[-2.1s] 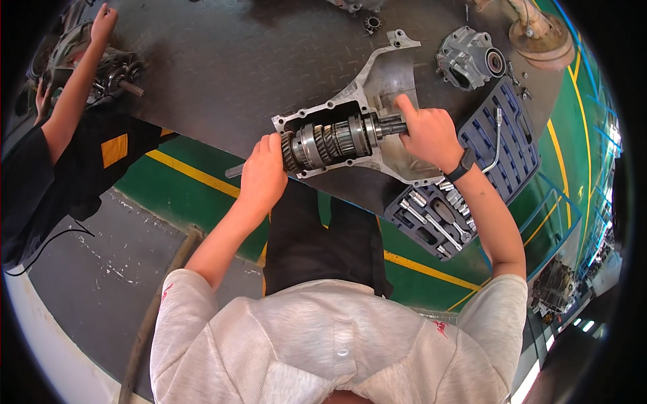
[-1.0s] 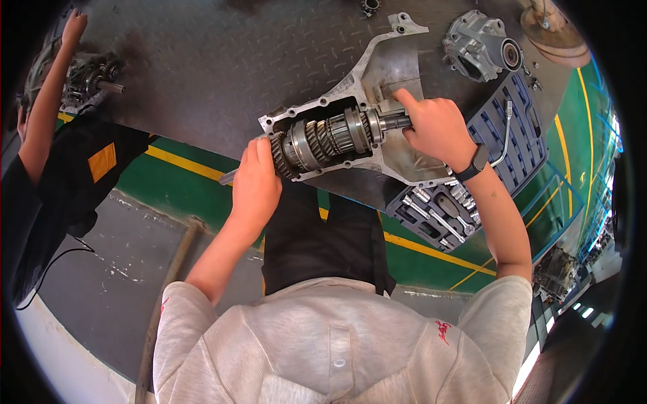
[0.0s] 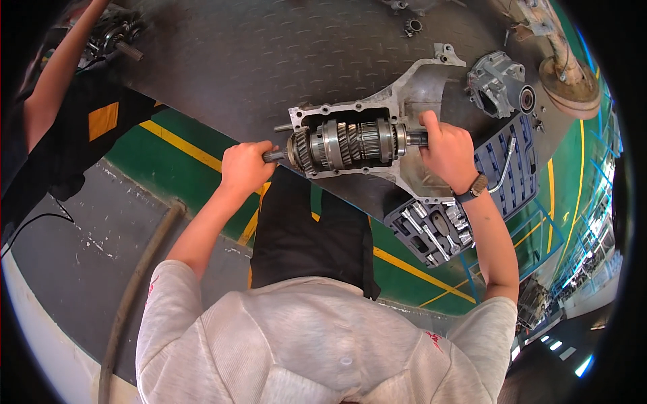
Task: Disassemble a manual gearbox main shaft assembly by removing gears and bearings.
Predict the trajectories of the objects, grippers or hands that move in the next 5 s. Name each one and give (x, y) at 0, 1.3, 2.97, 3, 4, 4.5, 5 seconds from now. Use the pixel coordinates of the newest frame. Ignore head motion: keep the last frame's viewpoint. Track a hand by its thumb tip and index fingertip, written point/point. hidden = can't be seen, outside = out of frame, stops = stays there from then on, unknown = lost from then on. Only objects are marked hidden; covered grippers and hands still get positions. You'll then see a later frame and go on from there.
steel gearbox main shaft with gears and bearings: (344, 144) (325, 378) hidden hidden hidden (319, 348) (328, 164)
left hand: (272, 161)/(268, 154) (311, 216)/(294, 200) unknown

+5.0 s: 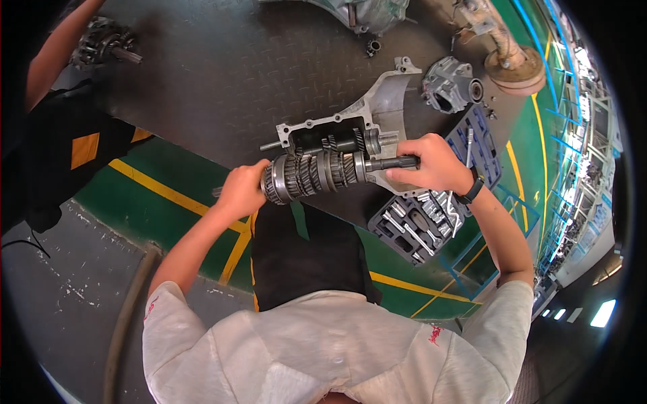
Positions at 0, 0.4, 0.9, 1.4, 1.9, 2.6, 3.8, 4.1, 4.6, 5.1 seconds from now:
steel gearbox main shaft with gears and bearings: (314, 174) (321, 157) (318, 158) (324, 158) (333, 157) (337, 158) (337, 154) (341, 153) (353, 151) (347, 153)
left hand: (265, 186)/(270, 169) (270, 173)/(272, 157) (267, 176)/(270, 160) (273, 174)/(271, 156) (276, 180)/(274, 173) (280, 184)/(278, 177) (287, 179)/(278, 156) (297, 181)/(262, 185) (303, 184)/(267, 183) (299, 179)/(283, 161)
right hand: (397, 170)/(405, 162) (409, 133)/(405, 129) (401, 131)/(399, 128) (402, 130)/(404, 129) (408, 127)/(409, 130) (417, 125)/(422, 130) (413, 123)/(420, 128) (408, 126)/(415, 132) (416, 128)/(426, 131) (413, 128)/(420, 132)

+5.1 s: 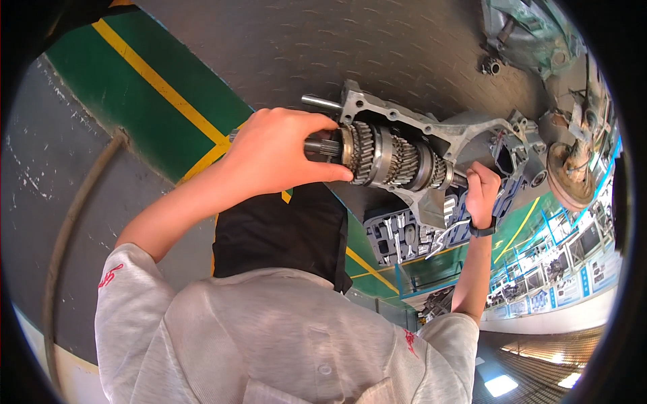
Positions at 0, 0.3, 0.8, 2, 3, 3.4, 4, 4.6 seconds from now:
steel gearbox main shaft with gears and bearings: (401, 161) (394, 161) (408, 168) (400, 163) (387, 156) (385, 155) (387, 171) (385, 239)
left hand: (340, 173)/(327, 133) (329, 183)/(327, 132) (338, 194)/(345, 140) (331, 177)/(350, 121) (314, 163)/(340, 117) (315, 158)/(341, 104) (309, 169)/(353, 120) (309, 313)/(416, 259)
right hand: (471, 170)/(474, 178) (468, 168)/(473, 177) (472, 172)/(481, 183) (470, 171)/(474, 179) (447, 182)/(452, 170) (444, 177)/(452, 168) (444, 187)/(459, 167) (418, 227)/(424, 223)

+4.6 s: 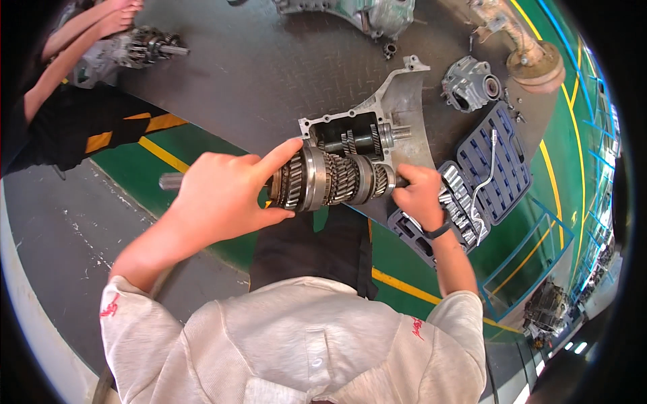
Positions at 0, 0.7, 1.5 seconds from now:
steel gearbox main shaft with gears and bearings: (339, 179) outside hidden
right hand: (398, 185)/(400, 179) (313, 292)/(309, 289) outside

